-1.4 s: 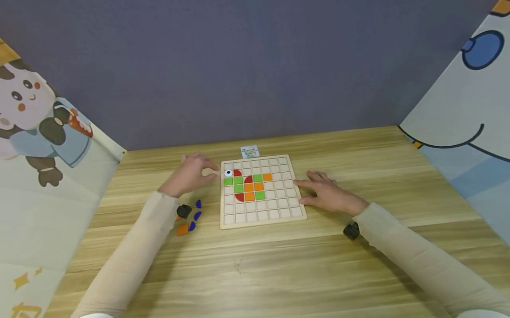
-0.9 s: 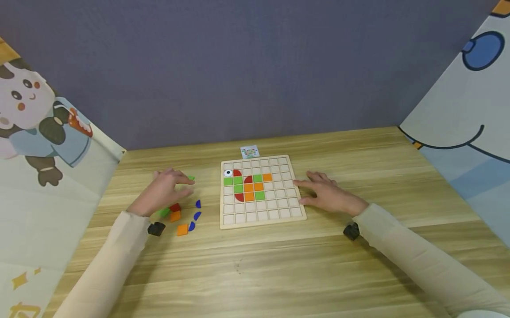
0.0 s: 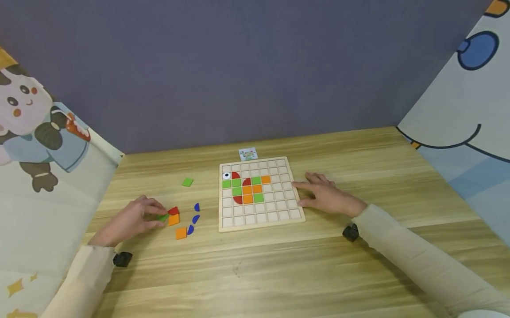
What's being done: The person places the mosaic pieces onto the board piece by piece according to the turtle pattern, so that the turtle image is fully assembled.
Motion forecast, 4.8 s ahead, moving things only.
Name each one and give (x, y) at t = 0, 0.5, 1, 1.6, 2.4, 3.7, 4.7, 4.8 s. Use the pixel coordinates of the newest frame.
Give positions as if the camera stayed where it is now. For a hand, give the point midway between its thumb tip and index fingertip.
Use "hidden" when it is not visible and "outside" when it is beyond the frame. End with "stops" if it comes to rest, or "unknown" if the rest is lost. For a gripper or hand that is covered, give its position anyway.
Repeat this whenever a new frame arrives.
green square tile: (163, 218) (162, 219) (162, 214) (191, 203) (231, 193) (266, 188) stops
left hand: (164, 223) (161, 224) (160, 219) (191, 208) (231, 198) (266, 192) stops

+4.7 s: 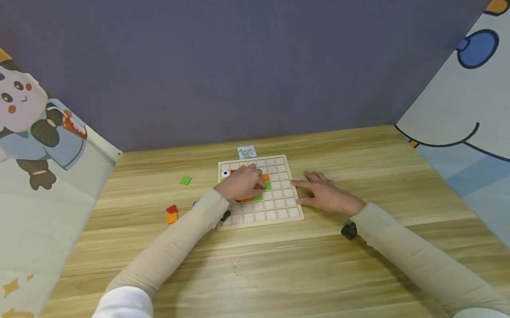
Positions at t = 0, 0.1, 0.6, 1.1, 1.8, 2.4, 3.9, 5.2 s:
orange square tile: (172, 218) (172, 218) (172, 218) (172, 218) (172, 218) hidden (172, 218) (208, 204)
left hand: (266, 192) (265, 192) (267, 195) (240, 187) (213, 195) (196, 210) (172, 224) (209, 208)

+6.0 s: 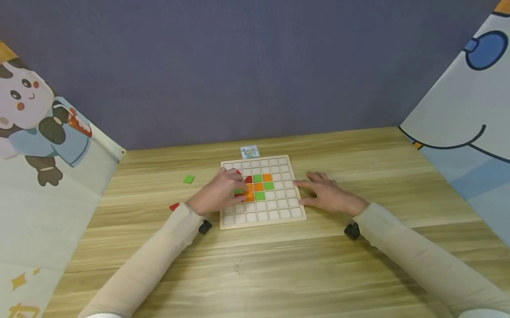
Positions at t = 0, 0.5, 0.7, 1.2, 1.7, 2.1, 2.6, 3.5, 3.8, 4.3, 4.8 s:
orange square tile: (246, 193) (269, 194) stops
left hand: (249, 198) (271, 200) (273, 200) (273, 200) (267, 197) (240, 192) (210, 191) (174, 214) (172, 215) (174, 213) (182, 211)

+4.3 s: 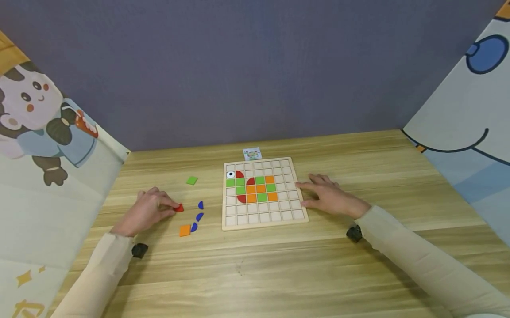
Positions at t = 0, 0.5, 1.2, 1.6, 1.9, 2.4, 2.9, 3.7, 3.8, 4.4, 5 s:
red quarter-circle tile: (179, 208) (182, 204) (186, 199) (207, 189) (227, 183) (243, 177) (245, 176) (249, 187) (249, 188) (253, 185) (253, 185)
left hand: (177, 213) (185, 212) (192, 203) (214, 194) (234, 189) (250, 184) (250, 181) (251, 187) (251, 189) (255, 191) (257, 192)

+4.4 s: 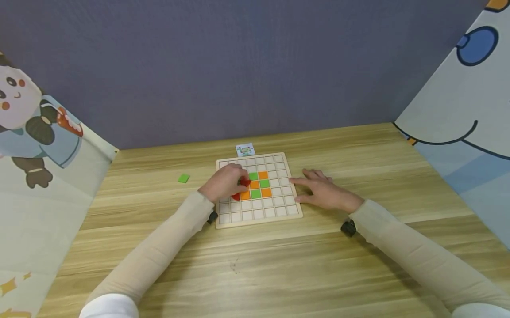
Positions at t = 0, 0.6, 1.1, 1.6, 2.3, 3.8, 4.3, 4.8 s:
red quarter-circle tile: (246, 182) (247, 183) (251, 180) (255, 177) (268, 176) (272, 175) stops
left hand: (249, 188) (251, 189) (252, 187) (260, 182) (270, 179) (242, 175) (205, 197) (186, 227)

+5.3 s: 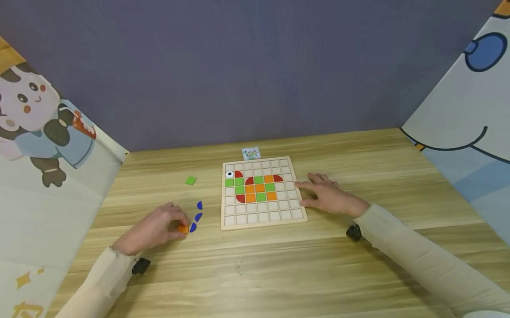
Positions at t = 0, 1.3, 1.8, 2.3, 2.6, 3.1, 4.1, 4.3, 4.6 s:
orange square tile: (183, 229) (242, 186) (272, 183) (281, 187) stops
left hand: (187, 235) (248, 192) (277, 191) (285, 191) (285, 191) (286, 190) (235, 178) (218, 178) (204, 182)

